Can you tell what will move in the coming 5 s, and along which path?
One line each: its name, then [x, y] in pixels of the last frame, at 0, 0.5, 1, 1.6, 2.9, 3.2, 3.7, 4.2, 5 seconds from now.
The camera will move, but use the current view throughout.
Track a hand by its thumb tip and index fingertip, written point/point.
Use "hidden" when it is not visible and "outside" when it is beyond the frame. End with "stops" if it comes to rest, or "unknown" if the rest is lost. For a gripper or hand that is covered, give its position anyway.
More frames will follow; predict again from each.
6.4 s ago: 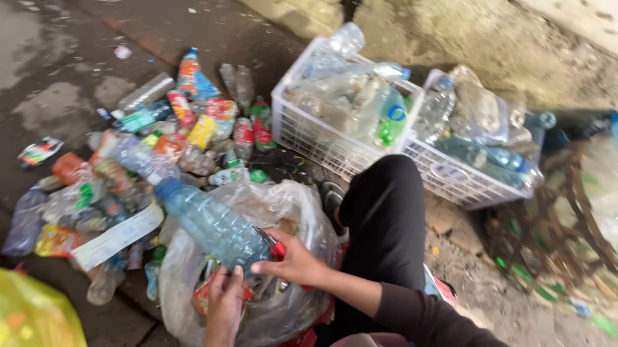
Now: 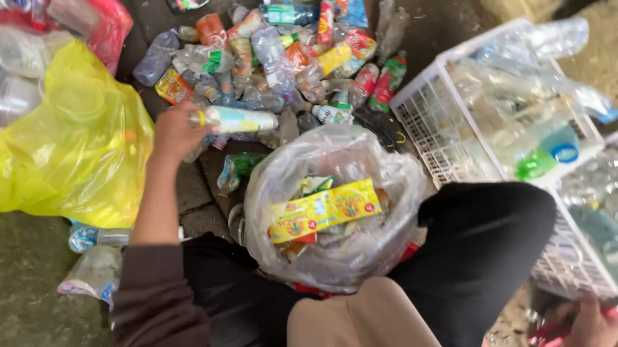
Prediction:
red utility knife: [570, 330] [517, 322] [384, 281] [369, 280] [377, 291] [376, 287] [375, 273] [389, 286] [360, 278]
small yellow-capped bottle: [235, 120] [318, 261] [339, 248] [333, 259] [337, 235] [338, 235] [342, 224] [304, 222] [315, 227]
left hand: [214, 131]/[201, 116] [280, 229]/[288, 205] [327, 246]/[323, 221] [345, 263]/[328, 232] [356, 274]/[338, 247] [356, 272]/[336, 248] [355, 270]/[340, 240] [334, 250]/[323, 236] [351, 255]/[324, 248]
right hand: [596, 298]/[590, 300] [479, 312]/[475, 282] [342, 300]/[351, 253] [357, 255]/[352, 252] [339, 284]/[354, 274] [338, 281]/[353, 272] [342, 263]/[358, 260] [367, 256]/[371, 251] [330, 276]/[347, 274]

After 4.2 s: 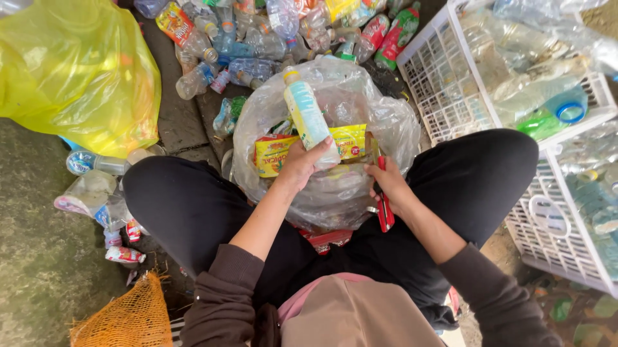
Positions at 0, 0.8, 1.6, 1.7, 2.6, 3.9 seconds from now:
red utility knife: [383, 193] [357, 176] [365, 175] [365, 175] [368, 176] [368, 187]
small yellow-capped bottle: [309, 119] [319, 126] [331, 120] [329, 120] [342, 134] [326, 138]
left hand: [334, 141]/[326, 138] [350, 151]/[327, 150] [349, 148]/[321, 135] [351, 148]/[321, 132] [354, 154]/[328, 140] [329, 150]/[308, 141]
right hand: [365, 164]/[370, 163] [329, 172]/[345, 173] [339, 170]/[352, 165] [339, 170]/[352, 165] [366, 141]/[360, 149] [361, 153]/[356, 152]

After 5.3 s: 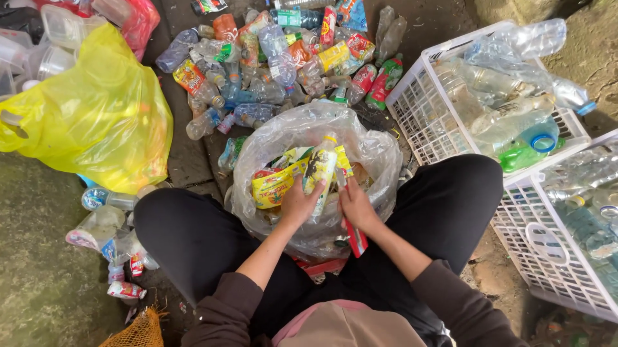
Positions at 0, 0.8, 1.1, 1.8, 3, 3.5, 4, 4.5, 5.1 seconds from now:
red utility knife: [351, 217] [353, 217] [357, 207] [354, 216] [396, 213] [384, 215] [372, 217] [360, 220] [356, 209]
small yellow-capped bottle: [320, 173] [322, 172] [325, 174] [323, 176] [303, 176] [317, 177] [319, 171] [319, 173] [315, 177]
left hand: [322, 178]/[305, 178] [325, 177]/[309, 175] [329, 180]/[314, 177] [329, 179]/[319, 180] [316, 183]/[307, 172] [327, 187]/[312, 174] [338, 191]/[311, 166] [338, 191]/[312, 170] [325, 188]/[305, 174]
right hand: [344, 188]/[342, 188] [348, 185]/[344, 185] [355, 174]/[349, 170] [344, 188]/[340, 186] [356, 186]/[359, 181] [345, 181]/[338, 161] [343, 181]/[336, 158] [349, 177]/[339, 158] [346, 175]/[336, 160]

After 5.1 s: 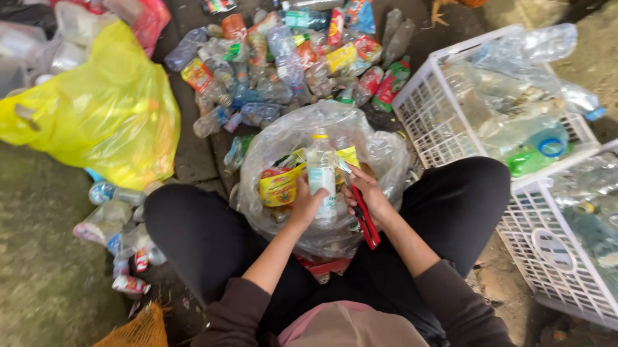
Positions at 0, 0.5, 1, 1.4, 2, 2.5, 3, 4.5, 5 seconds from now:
red utility knife: [361, 209] [363, 212] [364, 213] [368, 213] [367, 221] [368, 214] hidden [349, 173] [391, 207]
small yellow-capped bottle: [322, 176] [317, 184] [320, 183] [320, 186] [321, 183] [313, 186] [316, 183] [319, 179] [313, 187]
torn blue-and-white label scrap: hidden hidden [344, 165] [362, 164] [380, 162] [394, 135] stops
left hand: [331, 188]/[312, 174] [331, 180]/[307, 170] [332, 176]/[309, 168] [342, 188]/[321, 171] [342, 197]/[321, 166] [330, 187]/[315, 173] [339, 194]/[310, 167] [326, 197]/[309, 169] [317, 202]/[305, 183]
right hand: [353, 175]/[343, 160] [355, 173]/[348, 162] [352, 178]/[342, 165] [361, 174]/[354, 162] [360, 177]/[351, 168] [369, 169]/[362, 165] [345, 188]/[345, 192] [348, 178]/[345, 182] [347, 185]/[347, 183]

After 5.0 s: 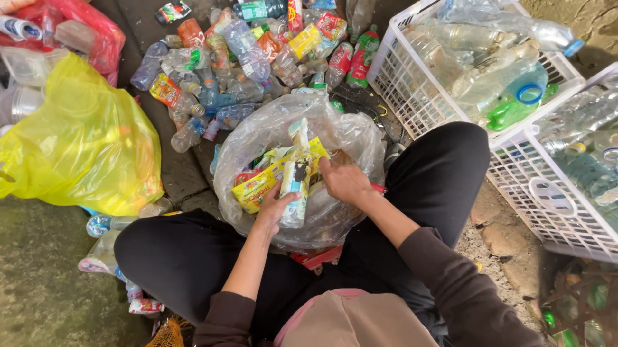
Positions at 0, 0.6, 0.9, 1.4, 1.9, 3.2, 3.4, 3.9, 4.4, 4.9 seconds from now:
red utility knife: [375, 187] [383, 186] hidden hidden hidden hidden hidden [366, 186] [338, 197] [314, 206]
yellow Tropical label: [273, 177] [273, 177] [273, 177] [273, 177] [273, 177] [273, 177] [269, 174] [283, 191] [251, 185] [251, 185]
small yellow-capped bottle: [296, 181] [283, 180] [296, 187] [301, 174] [287, 183] [271, 201] [272, 218] [257, 178] [261, 165] [222, 172]
left hand: [302, 195]/[288, 179] [286, 189]/[282, 180] [302, 201]/[291, 179] [299, 192]/[293, 175] [291, 197]/[278, 176] [278, 206]/[272, 202] [269, 216]/[267, 219] [270, 192]/[254, 170] [277, 166]/[261, 162] [214, 166]/[209, 158]
right hand: [328, 173]/[328, 170] [331, 167]/[333, 164] [318, 169]/[323, 168] [325, 160]/[328, 161] [324, 161]/[327, 161] [335, 156]/[341, 157] [316, 142]/[316, 125] [312, 198]/[307, 186] [336, 165]/[339, 154] [292, 183]/[296, 175]

